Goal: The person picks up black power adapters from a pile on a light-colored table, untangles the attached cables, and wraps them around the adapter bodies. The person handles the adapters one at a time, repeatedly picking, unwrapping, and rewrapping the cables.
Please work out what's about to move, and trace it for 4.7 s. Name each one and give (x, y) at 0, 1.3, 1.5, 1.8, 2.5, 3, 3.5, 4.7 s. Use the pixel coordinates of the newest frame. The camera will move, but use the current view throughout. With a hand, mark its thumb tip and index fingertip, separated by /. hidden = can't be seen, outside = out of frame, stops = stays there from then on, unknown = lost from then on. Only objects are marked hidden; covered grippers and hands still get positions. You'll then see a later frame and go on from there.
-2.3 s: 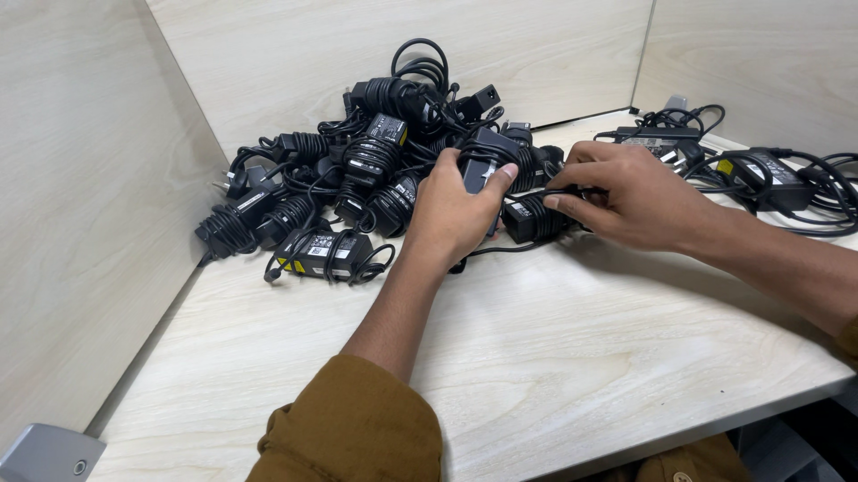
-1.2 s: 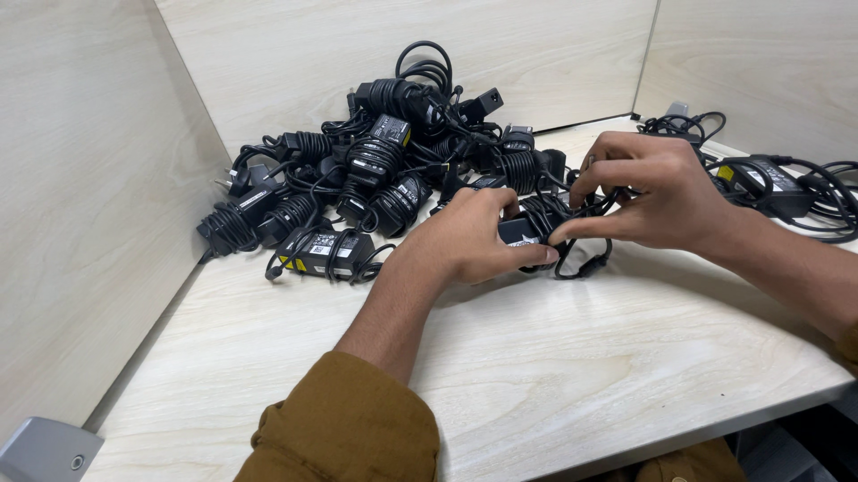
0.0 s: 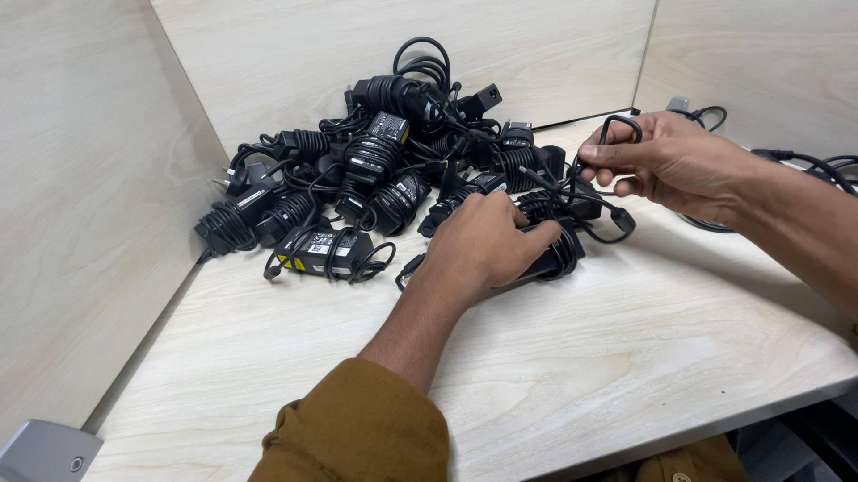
black power adapter with cable: (542, 252) (528, 243) (537, 254) (563, 266) (577, 286) (566, 208) (556, 180) (478, 155)
left hand: (550, 236)/(522, 263) (530, 216)/(518, 248) (542, 224)/(542, 244) (567, 238)/(557, 267) (588, 256)/(571, 285) (569, 188)/(553, 193) (579, 218)/(527, 139) (508, 161)/(495, 155)
right hand: (586, 154)/(595, 165) (631, 155)/(634, 143) (610, 156)/(621, 141) (600, 160)/(609, 153) (609, 133)/(585, 119) (568, 206)/(557, 188) (575, 211)/(574, 214) (551, 213)/(573, 217)

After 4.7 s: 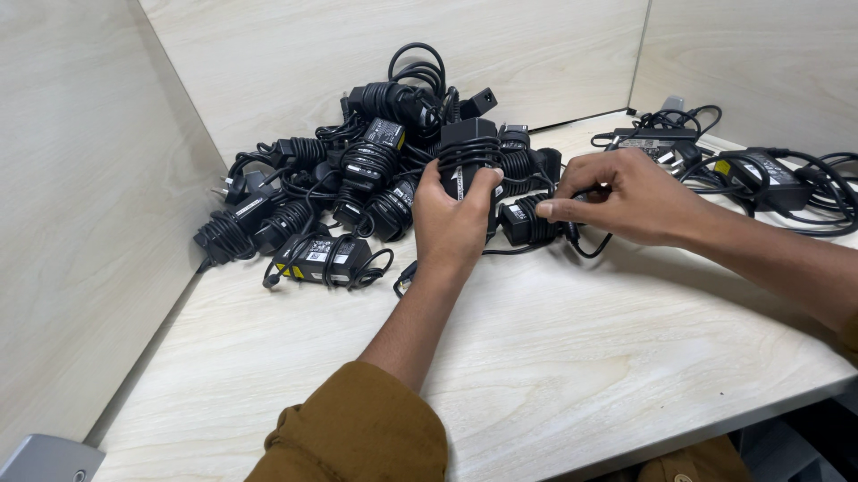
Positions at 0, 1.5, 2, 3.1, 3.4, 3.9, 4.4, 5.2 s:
black power adapter with cable: (466, 163) (539, 226) (562, 244) (582, 257) (589, 265) (549, 185) (524, 180) (512, 183)
left hand: (496, 169)/(483, 163) (556, 263)/(515, 208) (587, 280)/(548, 228) (589, 302)/(581, 226) (590, 310)/(584, 240) (565, 211)/(539, 153) (546, 192)/(506, 156) (537, 185)/(500, 150)
right hand: (540, 219)/(563, 222) (570, 189)/(577, 171) (574, 193)/(586, 173) (603, 214)/(584, 208) (601, 220)/(583, 207) (553, 250)/(554, 241) (544, 259)/(547, 246) (547, 221)/(546, 215)

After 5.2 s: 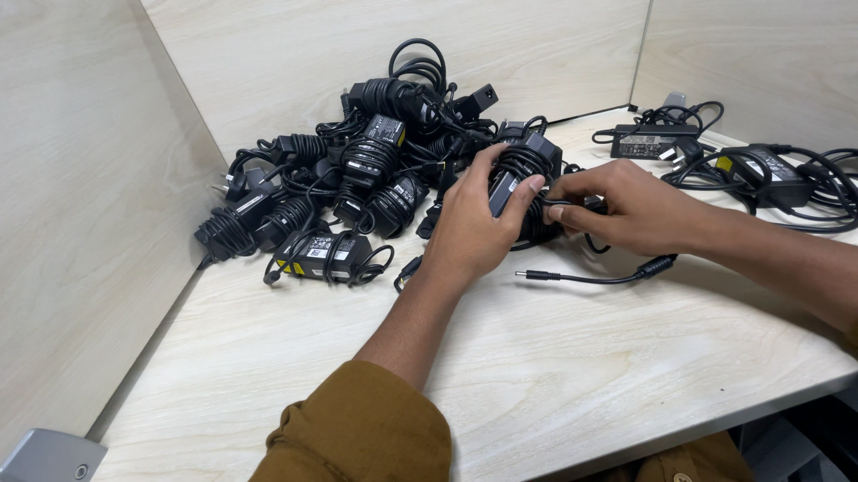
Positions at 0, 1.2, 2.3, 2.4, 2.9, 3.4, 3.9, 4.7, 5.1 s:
black power adapter with cable: (516, 177) (502, 186) (548, 209) (556, 220) (566, 236) (568, 251) (566, 247) (576, 196) (592, 192)
left hand: (542, 178)/(505, 143) (526, 213)/(487, 160) (548, 206)/(536, 213) (570, 204)/(560, 202) (582, 204)/(581, 235) (583, 226)/(570, 233) (578, 227)/(564, 236) (560, 246)/(518, 153) (565, 240)/(556, 181)
right hand: (551, 216)/(550, 210) (572, 192)/(557, 201) (573, 176)/(573, 156) (583, 167)/(581, 148) (574, 174)/(571, 166) (539, 194)/(596, 198) (557, 174)/(569, 191) (558, 162)/(560, 179) (560, 185)/(567, 192)

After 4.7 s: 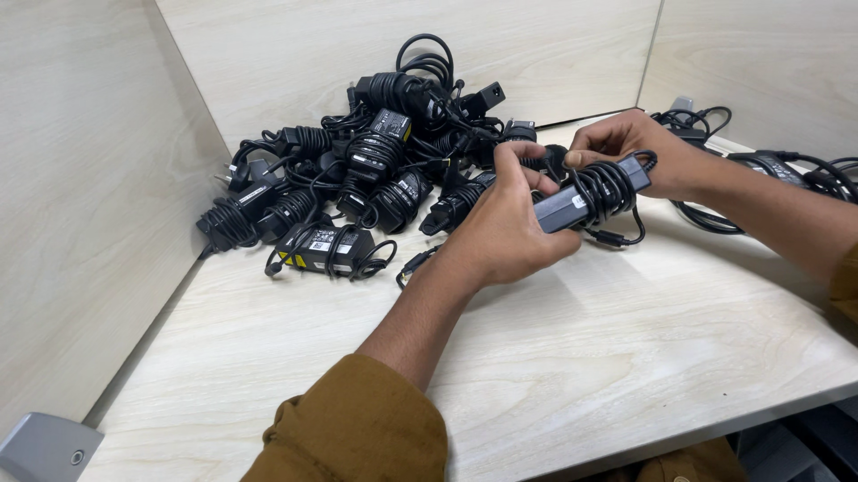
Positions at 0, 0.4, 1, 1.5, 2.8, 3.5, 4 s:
black power adapter with cable: (587, 195) (605, 192) (532, 151) (493, 169) (511, 175) (595, 220) (543, 144)
left hand: (570, 245)/(530, 150) (576, 239)/(569, 179) (529, 180)/(497, 133) (493, 189)/(470, 160) (503, 200)/(487, 165) (565, 213)/(565, 189) (514, 149)/(509, 149)
right hand: (569, 160)/(571, 178) (571, 184)/(577, 191) (552, 213)/(541, 222) (547, 231)/(579, 238) (564, 182)/(568, 175) (604, 145)/(604, 128) (561, 205)/(546, 211)

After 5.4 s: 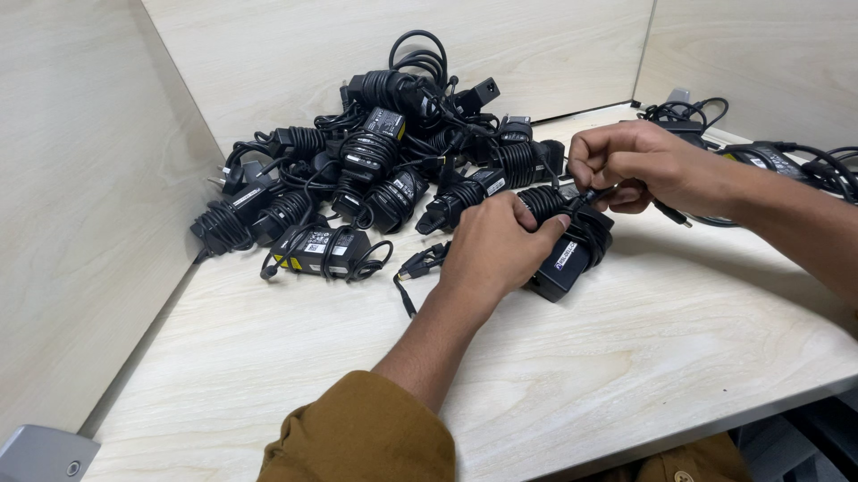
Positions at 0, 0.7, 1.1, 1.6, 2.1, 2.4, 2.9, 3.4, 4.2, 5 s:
black power adapter with cable: (571, 253) (572, 254) (576, 252) (576, 248) (586, 247) (594, 250) (587, 258) (577, 255) (574, 254) (582, 256)
left hand: (560, 226)/(531, 245) (546, 242)/(562, 226) (561, 244)/(553, 227) (560, 232)/(544, 231) (569, 230)/(559, 228) (584, 230)/(579, 219) (601, 224)/(577, 215) (580, 220)/(563, 210) (563, 240)/(564, 206) (571, 249)/(554, 231)
right hand: (600, 179)/(593, 190) (630, 179)/(624, 184) (649, 197)/(647, 191) (664, 217)/(655, 203) (633, 199)/(617, 194) (625, 178)/(624, 189) (675, 225)/(651, 218) (636, 225)/(614, 209) (602, 218)/(600, 218) (577, 237)/(597, 234)

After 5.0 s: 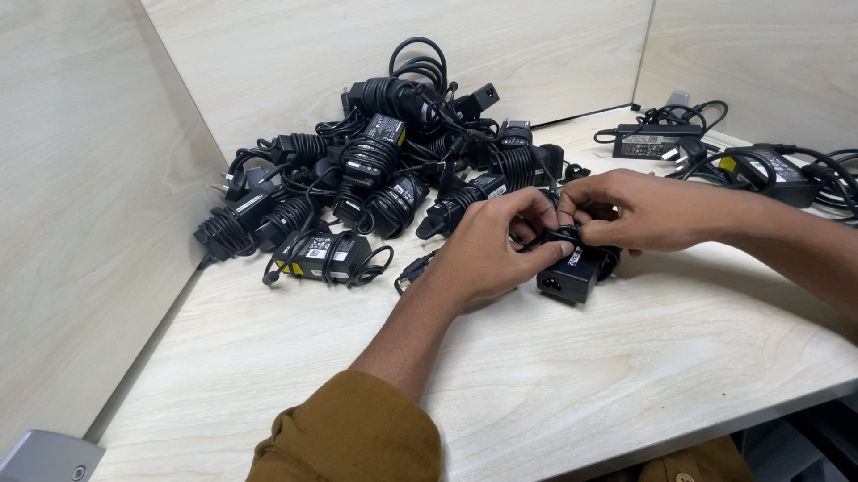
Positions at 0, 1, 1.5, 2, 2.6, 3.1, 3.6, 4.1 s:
black power adapter with cable: (578, 260) (577, 254) (567, 251) (558, 243) (590, 248) (611, 253) (633, 257) (615, 251)
left hand: (566, 253)/(550, 235) (530, 240)/(532, 226) (542, 242)/(532, 232) (568, 268)/(522, 269) (595, 276)/(559, 251) (625, 283)/(568, 254) (645, 293)/(591, 269) (612, 296)/(567, 239)
right hand: (573, 241)/(593, 238) (584, 211)/(591, 231) (562, 187)/(585, 216) (571, 161)/(572, 191) (558, 159)/(564, 175) (556, 135)/(570, 163) (552, 135)/(558, 159) (567, 96)/(563, 116)

